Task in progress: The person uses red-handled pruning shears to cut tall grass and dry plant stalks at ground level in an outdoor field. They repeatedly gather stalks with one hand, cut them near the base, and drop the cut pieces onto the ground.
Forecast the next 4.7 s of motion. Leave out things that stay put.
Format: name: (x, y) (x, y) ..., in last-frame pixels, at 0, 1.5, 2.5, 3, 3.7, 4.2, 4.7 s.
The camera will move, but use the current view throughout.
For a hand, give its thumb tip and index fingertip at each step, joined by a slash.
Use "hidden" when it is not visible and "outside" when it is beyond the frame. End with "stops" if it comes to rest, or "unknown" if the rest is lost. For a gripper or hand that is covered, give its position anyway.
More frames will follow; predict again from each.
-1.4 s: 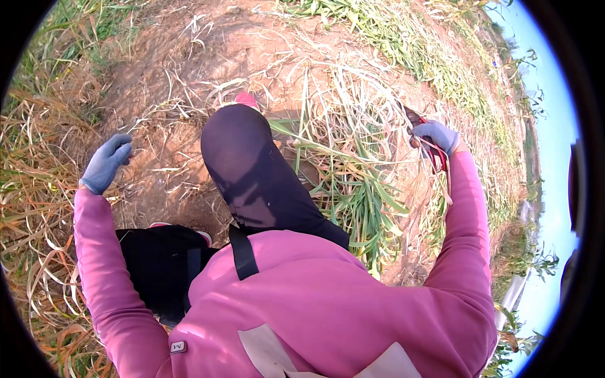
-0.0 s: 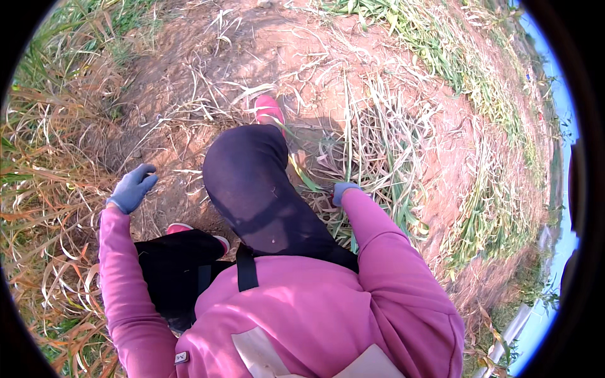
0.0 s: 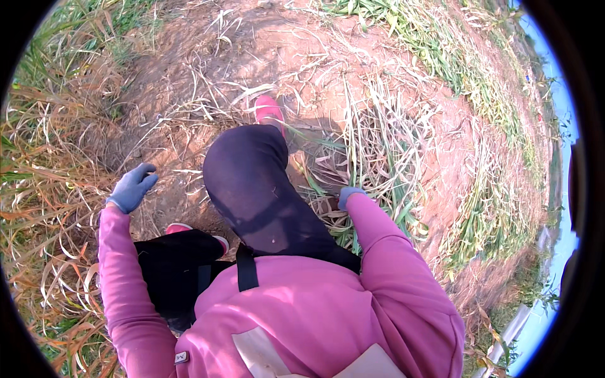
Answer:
red-handled pruning shears: hidden (124, 136) (144, 54) (129, 65) (150, 71) (123, 74) (106, 124)
left hand: (154, 178)/(152, 170) (118, 161)/(135, 133) (168, 357)/(155, 357) unknown
right hand: (342, 204)/(345, 199) (134, 158)/(126, 104) (134, 71)/(143, 78) (121, 85)/(131, 87) (140, 84)/(148, 87) (112, 91)/(127, 89) (106, 142)/(117, 122)

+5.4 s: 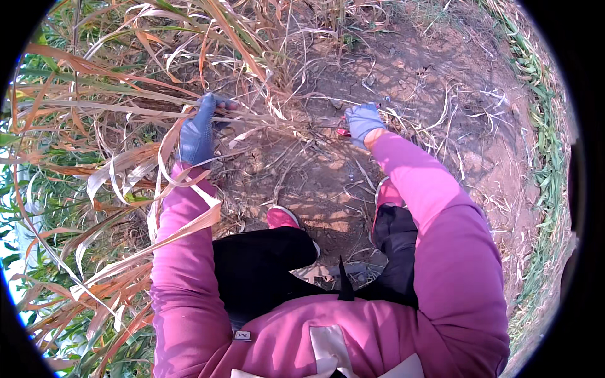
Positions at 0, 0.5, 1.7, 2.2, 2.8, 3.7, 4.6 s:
red-handled pruning shears: (342, 128) (322, 131) (333, 143) (308, 146) (290, 143) (307, 172) (344, 161)
bunch of tall dry and green stalks: (210, 110) (215, 104) (186, 120) (185, 124) (183, 133) (243, 121) (228, 125)
left hand: (208, 97)/(221, 104) (217, 87)/(229, 99) (184, 97)/(194, 107) (186, 105)/(194, 113) (192, 114)/(197, 120) (263, 110)/(268, 105) (249, 115)/(256, 122)
right hand: (353, 126)/(352, 117) (333, 129)/(331, 124) (345, 145)/(345, 137) (307, 159)/(316, 153) (292, 152)/(301, 146) (318, 180)/(316, 170) (358, 157)/(349, 149)

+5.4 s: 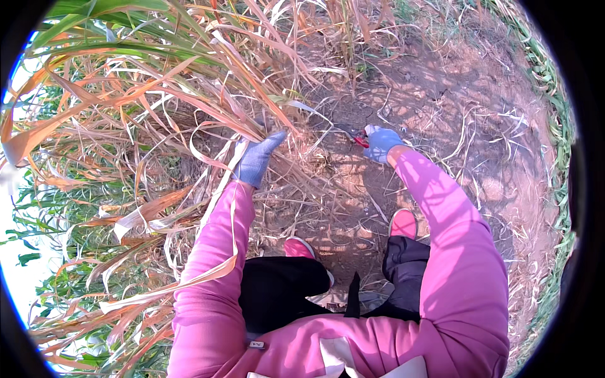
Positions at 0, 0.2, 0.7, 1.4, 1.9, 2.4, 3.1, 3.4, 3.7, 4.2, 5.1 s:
red-handled pruning shears: (359, 139) (358, 136) (347, 132) (323, 129) (340, 121) (322, 136) (332, 140) (322, 142) (358, 120) (339, 146) (316, 98)
bunch of tall dry and green stalks: (257, 132) (281, 107) (249, 133) (228, 132) (218, 139) (220, 137) (218, 140) (218, 139) (213, 142) (200, 149) (213, 149)
left hand: (280, 136)/(272, 124) (304, 100)/(293, 99) (270, 129)/(265, 118) (237, 122)/(244, 123) (226, 127)/(232, 127) (231, 125)/(236, 127) (230, 128)/(233, 133) (229, 128)/(234, 133) (219, 125)/(223, 138) (203, 132)/(214, 142) (236, 143)/(238, 137)
right hand: (369, 149)/(372, 134) (366, 146)/(371, 130) (359, 139)/(358, 126) (331, 122)/(328, 111) (350, 120)/(348, 114) (331, 130)/(328, 122) (341, 136)/(337, 125) (334, 140)/(336, 136) (355, 131)/(364, 126) (329, 154)/(338, 161) (302, 112)/(311, 100)

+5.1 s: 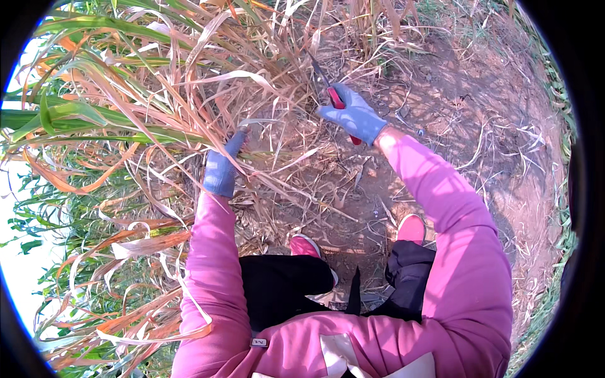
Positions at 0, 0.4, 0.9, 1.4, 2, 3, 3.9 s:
red-handled pruning shears: (334, 95) (250, 139) (343, 129) (343, 129) (358, 104) (327, 106) (323, 104)
bunch of tall dry and green stalks: (219, 146) (238, 138) (239, 141) (233, 131) (249, 28) (217, 72) (207, 114)
left hand: (244, 141)/(246, 133) (269, 138)/(270, 131) (254, 135)/(260, 134) (241, 122)/(250, 123) (281, 25)/(272, 24) (231, 66)/(232, 65) (220, 99)/(223, 99)
right hand: (319, 110)/(327, 96) (258, 157)/(256, 128) (355, 131)/(351, 119) (352, 132)/(354, 124) (363, 113)/(370, 103) (335, 103)/(334, 100) (326, 99)/(329, 94)

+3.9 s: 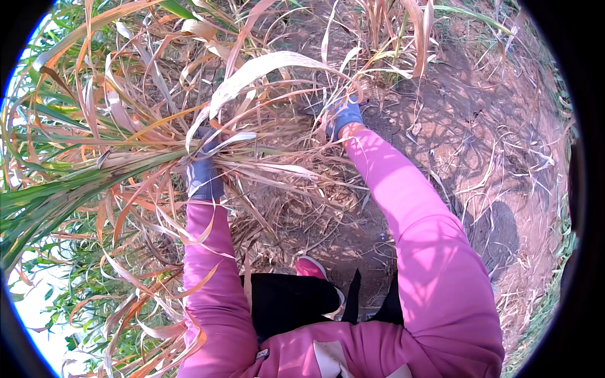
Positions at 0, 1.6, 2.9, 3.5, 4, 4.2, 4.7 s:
red-handled pruning shears: (326, 118) hidden (331, 121) (327, 130) (346, 129) (336, 128) (355, 138)
bunch of tall dry and green stalks: (199, 151) (209, 152) (193, 178) (193, 178) (195, 165) (194, 167) (180, 175)
left hand: (212, 133)/(216, 131) (213, 147)/(220, 139) (200, 169)/(203, 163) (198, 166)/(206, 158) (189, 155)/(197, 143) (190, 154)/(200, 137) (180, 161)/(185, 150)
right hand: (329, 113)/(333, 107) (323, 120)/(323, 112) (331, 116)/(334, 114) (332, 124)/(334, 119) (349, 128)/(351, 118) (335, 130)/(338, 125) (364, 139)/(366, 130)

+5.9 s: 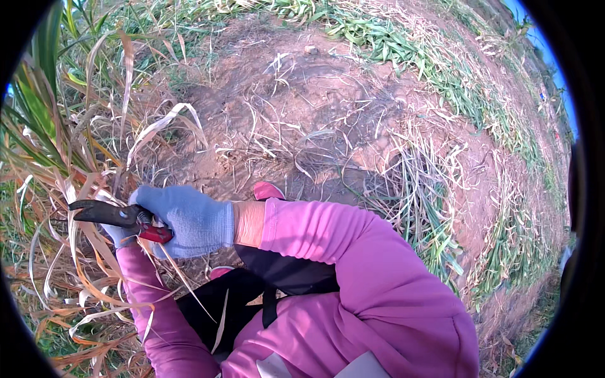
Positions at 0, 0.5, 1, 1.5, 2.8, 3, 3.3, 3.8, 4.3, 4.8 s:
red-handled pruning shears: (134, 221) (333, 180) (370, 212) (405, 207) (427, 209) (408, 171) (369, 170) (348, 174) (358, 180) (359, 178)
bunch of tall dry and green stalks: (109, 203) (322, 201) (355, 195) (395, 192) (421, 205) stops
left hand: (98, 195)/(97, 191) (298, 174)/(298, 171) (332, 150)/(339, 146) (352, 163)/(375, 137) (249, 185)/(247, 170) (373, 187)/(355, 156) (378, 155)/(379, 161) (360, 155)/(357, 165) (369, 162)/(366, 167) (368, 163)/(364, 165)
right hand: (145, 254)/(135, 217) (331, 217)/(347, 180) (358, 234)/(352, 209) (396, 223)/(400, 214) (414, 207)/(418, 210) (395, 188)/(413, 162) (388, 204)/(390, 165) (380, 257)/(383, 255) (374, 255)/(380, 257) (372, 254)/(374, 254)

